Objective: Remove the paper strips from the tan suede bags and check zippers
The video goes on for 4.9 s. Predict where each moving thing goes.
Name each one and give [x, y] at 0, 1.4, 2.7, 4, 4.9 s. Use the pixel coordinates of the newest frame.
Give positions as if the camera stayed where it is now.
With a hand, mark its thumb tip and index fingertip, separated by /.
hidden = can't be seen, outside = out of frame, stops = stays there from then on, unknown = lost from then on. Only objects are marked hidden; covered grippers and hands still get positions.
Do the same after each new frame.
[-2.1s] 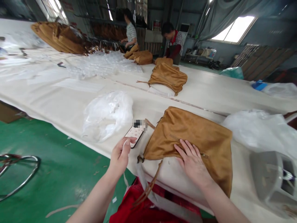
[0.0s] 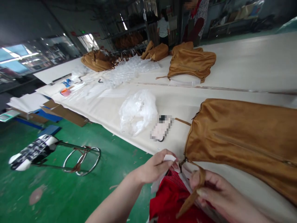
tan suede bag: [248, 141] [248, 143] [252, 141] [262, 142] [250, 138]
white paper strip: [170, 159] [172, 181] [176, 173] [187, 167] [178, 155]
left hand: [176, 163]/[178, 163] [174, 184]/[172, 187] [173, 171]/[177, 175] [184, 165]/[184, 171] [174, 152]/[175, 155]
right hand: [198, 190]/[194, 188] [181, 181]/[179, 177] [190, 170]/[184, 164] [194, 168]/[189, 165] [179, 150]/[183, 162]

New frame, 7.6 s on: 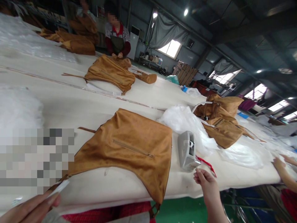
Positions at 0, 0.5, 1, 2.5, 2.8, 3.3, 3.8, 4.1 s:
tan suede bag: hidden [134, 147] [128, 149] [130, 151] [131, 152] [131, 154] [130, 151] [132, 152]
white paper strip: hidden [53, 203] [52, 211] outside outside outside outside outside
piece of clear tape: [197, 168] [128, 171] [54, 213] hidden hidden hidden hidden hidden
right hand: [196, 170]/[195, 173] [130, 176]/[131, 180] outside outside outside outside outside [69, 220]/[78, 219]

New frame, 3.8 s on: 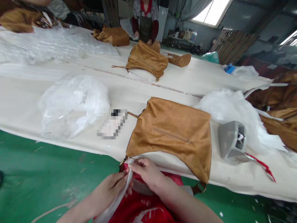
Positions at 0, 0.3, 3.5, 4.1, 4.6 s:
tan suede bag: [174, 129] [176, 130] [185, 125] stops
white paper strip: hidden hidden [238, 130] [214, 136] [181, 144]
left hand: [132, 175]/[129, 188] [114, 138]/[119, 143] unknown
right hand: [129, 165]/[130, 173] [139, 163]/[143, 165] [265, 143]/[262, 139] [225, 147]/[220, 144] [185, 157]/[179, 158]

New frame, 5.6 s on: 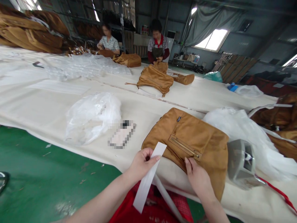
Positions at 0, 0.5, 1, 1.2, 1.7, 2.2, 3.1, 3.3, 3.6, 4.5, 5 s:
tan suede bag: [188, 141] [188, 141] [191, 140] [193, 140] [193, 139] [192, 139] [194, 141] [197, 143] [196, 145] [193, 144] [192, 142]
white paper strip: [150, 176] [150, 184] [152, 190] [167, 179] [162, 177] [161, 180] [162, 181] [163, 181] [166, 172] [188, 157] [192, 154]
left hand: [161, 157]/[155, 161] [167, 173]/[158, 176] [171, 179]/[164, 181] [173, 181]/[166, 183] [170, 181]/[164, 178] [170, 183]/[163, 184] [178, 169]/[170, 178] [182, 163]/[176, 170] [187, 157]/[181, 163] [196, 154]/[190, 161] [193, 153]/[188, 157]
right hand: [187, 161]/[185, 161] [191, 173]/[190, 170] [197, 173]/[198, 167] [201, 172]/[204, 166] [201, 171]/[203, 166] [196, 171]/[198, 166] [199, 166]/[189, 158] [197, 165]/[186, 156] [201, 162]/[198, 153] [201, 163]/[197, 155] [196, 155]/[193, 159]

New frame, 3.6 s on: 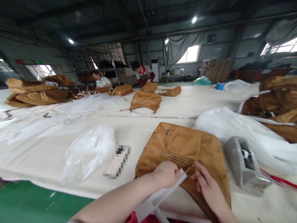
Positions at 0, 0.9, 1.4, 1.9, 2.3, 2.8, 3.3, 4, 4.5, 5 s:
tan suede bag: [183, 155] [181, 154] [181, 152] [179, 151] [179, 151] [174, 152] [173, 153] [173, 153] [174, 154] [175, 156]
white paper strip: [162, 194] [184, 171] [188, 166] [189, 167] [189, 169] [187, 170] [187, 169] [187, 169] [187, 169] [188, 172]
piece of clear tape: hidden hidden hidden hidden hidden hidden hidden [264, 185] [270, 185] [262, 202]
left hand: [180, 171]/[177, 179] [191, 165]/[188, 174] [188, 164]/[186, 171] [190, 175]/[189, 171] [186, 173]/[188, 172] [186, 171]/[187, 179] stops
right hand: [195, 172]/[193, 163] [197, 174]/[193, 166] [190, 166]/[190, 171] [189, 166]/[193, 174] [190, 166]/[192, 175] [191, 169]/[192, 178] [258, 170]/[257, 172] [263, 186]/[266, 192] [263, 187]/[269, 195] [255, 198]/[261, 205]

